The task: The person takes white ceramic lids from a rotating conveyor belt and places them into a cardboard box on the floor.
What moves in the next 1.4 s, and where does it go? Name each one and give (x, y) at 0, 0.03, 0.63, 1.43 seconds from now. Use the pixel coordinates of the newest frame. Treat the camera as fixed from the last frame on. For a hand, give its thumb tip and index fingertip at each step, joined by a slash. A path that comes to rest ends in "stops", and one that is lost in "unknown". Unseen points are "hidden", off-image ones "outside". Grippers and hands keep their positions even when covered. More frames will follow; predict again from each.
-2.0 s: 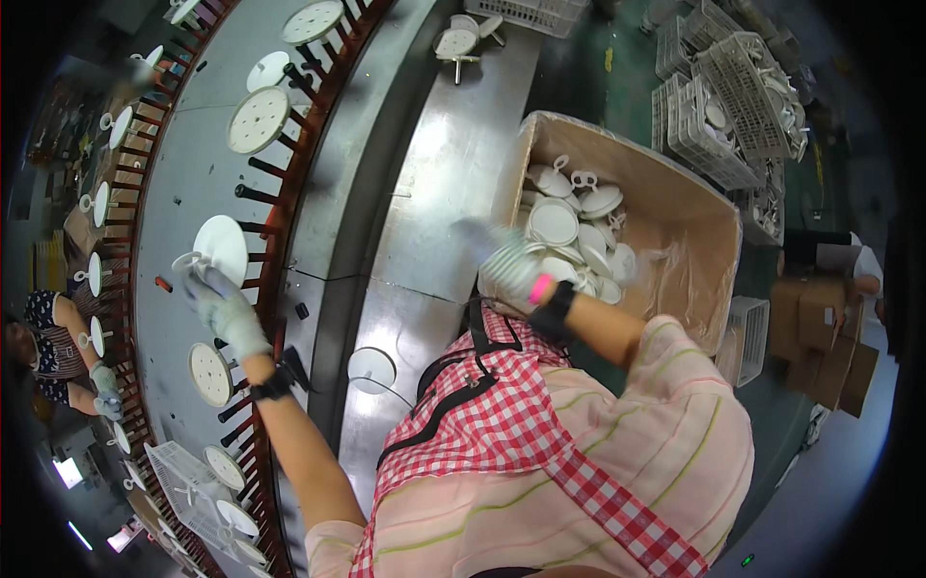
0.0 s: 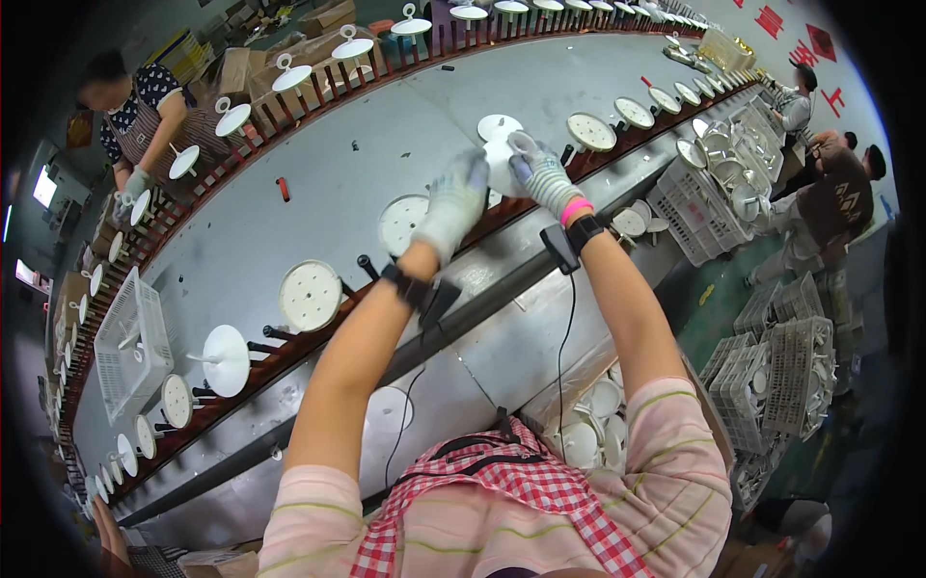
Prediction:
white lid with ring handle: (505, 166) (513, 170) (428, 220) (324, 240)
left hand: (485, 172)/(482, 159) (485, 157)/(482, 152) (418, 184)/(408, 181) (421, 379)/(430, 370)
right hand: (516, 152)/(517, 130) (520, 158)/(518, 136) (421, 181)/(437, 176) (577, 410)/(580, 391)

